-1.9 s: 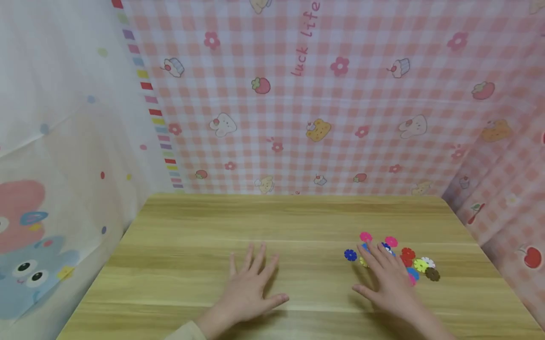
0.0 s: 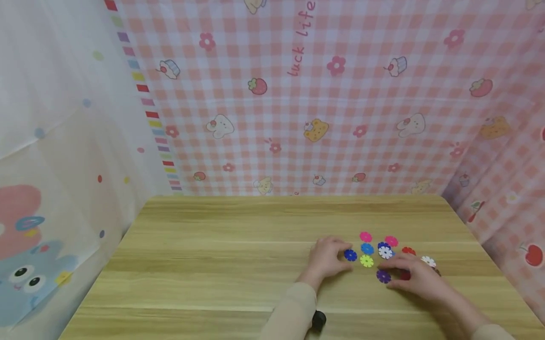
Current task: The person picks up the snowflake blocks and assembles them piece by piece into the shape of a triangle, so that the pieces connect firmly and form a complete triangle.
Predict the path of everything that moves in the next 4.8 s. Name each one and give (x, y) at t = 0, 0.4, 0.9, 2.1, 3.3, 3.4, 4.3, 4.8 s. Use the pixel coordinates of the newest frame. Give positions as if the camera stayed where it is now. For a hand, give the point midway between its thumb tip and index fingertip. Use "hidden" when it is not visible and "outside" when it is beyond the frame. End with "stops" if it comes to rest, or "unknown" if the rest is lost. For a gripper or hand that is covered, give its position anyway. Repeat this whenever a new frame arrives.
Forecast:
dark blue snowflake block: (351, 255) (350, 257) (348, 264) (325, 264) (303, 270) (302, 269) (299, 264) (293, 264)
purple snowflake block: (384, 277) (383, 277) (386, 280) (354, 270) (313, 266) (312, 266) (308, 262) (303, 263)
left hand: (348, 252) (348, 254) (347, 261) (322, 256) (298, 262) (297, 262) (294, 257) (299, 258)
right hand: (375, 270) (374, 271) (375, 275) (349, 263) (311, 262) (311, 262) (308, 257) (304, 257)

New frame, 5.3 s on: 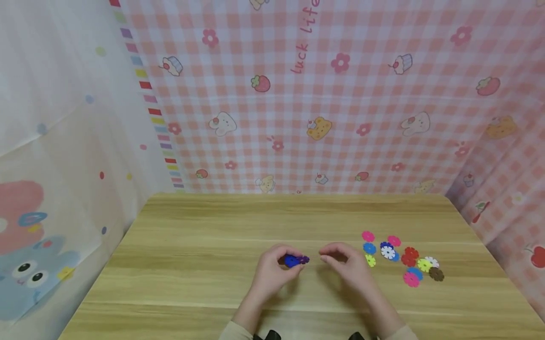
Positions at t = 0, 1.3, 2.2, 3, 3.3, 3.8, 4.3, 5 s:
brown snowflake block: (437, 274) (437, 274) (437, 274) (373, 260) (332, 259) (311, 259) stops
right hand: (318, 251) (431, 267) (430, 269) (371, 253) (331, 253) (310, 252) stops

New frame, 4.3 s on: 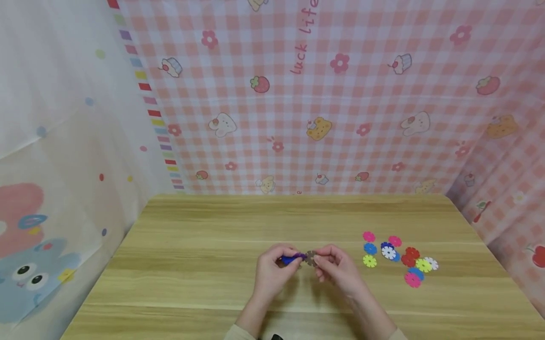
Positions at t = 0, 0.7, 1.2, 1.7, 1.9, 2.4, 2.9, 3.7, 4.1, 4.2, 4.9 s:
purple snowflake block: (300, 256) (300, 254) (297, 264) (293, 260) (293, 260) (293, 260) (294, 261) (292, 266) stops
brown snowflake block: (310, 258) (310, 255) (307, 260) (304, 258) (304, 258) (304, 258) (304, 261) (302, 267) stops
right hand: (310, 253) (309, 250) (307, 255) (324, 251) (350, 249) (398, 252) (423, 257) (415, 258) (415, 259) (416, 259) (415, 251)

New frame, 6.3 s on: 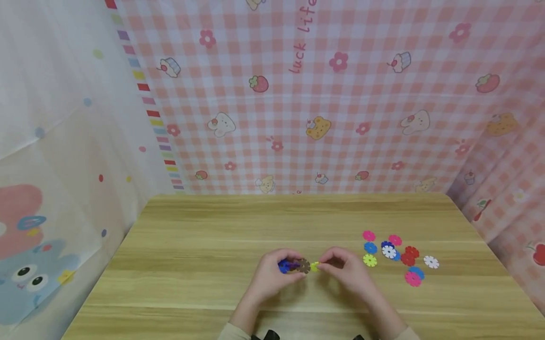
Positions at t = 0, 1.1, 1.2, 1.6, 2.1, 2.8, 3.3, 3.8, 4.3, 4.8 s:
dark blue snowflake block: (284, 266) (281, 261) (281, 261) (280, 261) (285, 253) (280, 254) (279, 263) (277, 263) (277, 263) hidden
purple snowflake block: (294, 265) (292, 260) (291, 261) (291, 260) (296, 253) (291, 254) hidden hidden hidden hidden
brown snowflake block: (304, 266) (302, 260) (301, 261) (301, 259) (306, 254) (301, 255) (291, 262) (286, 262) stops
yellow snowflake block: (314, 266) (309, 259) (309, 259) (311, 258) (317, 254) (312, 256) (303, 262) stops
left hand: (302, 263) (300, 257) (299, 257) (299, 256) (290, 246) (292, 245) (299, 258) stops
right hand: (315, 260) (309, 254) (309, 255) (312, 255) (318, 252) (314, 255) (306, 260) (330, 253) (383, 252) (423, 256)

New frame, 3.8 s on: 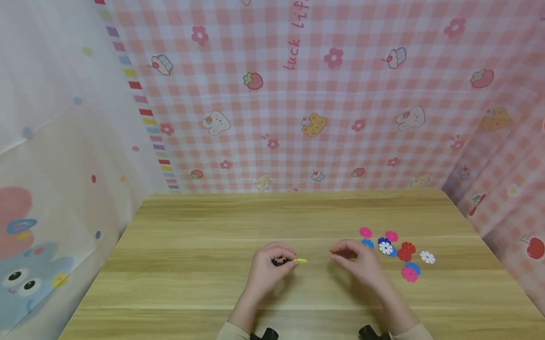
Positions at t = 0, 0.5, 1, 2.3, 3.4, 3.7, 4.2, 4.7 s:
white snowflake block: (427, 257) (427, 257) (427, 257) (366, 251) (312, 264) (311, 264) (309, 266) (308, 275)
right hand: (327, 250) (379, 249) (419, 251) (363, 244) (311, 255) (310, 256) (309, 257) (307, 266)

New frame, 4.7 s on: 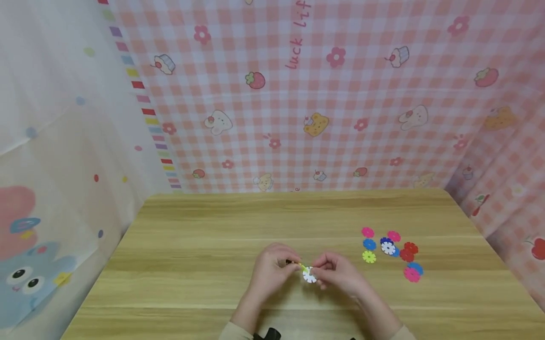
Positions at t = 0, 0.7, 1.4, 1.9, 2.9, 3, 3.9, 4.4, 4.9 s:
brown snowflake block: (290, 262) (305, 237) (300, 237) stops
yellow snowflake block: (304, 268) (308, 246) (302, 245) stops
white snowflake block: (310, 275) (311, 256) (302, 257) stops
white snowflake block: (388, 247) (388, 247) (388, 247) (388, 247) (388, 247) (387, 247) (382, 242) (327, 256) (310, 256)
right hand: (309, 266) (313, 251) (304, 252) (338, 245) (381, 242) (380, 242) (378, 236) (327, 250) (311, 253)

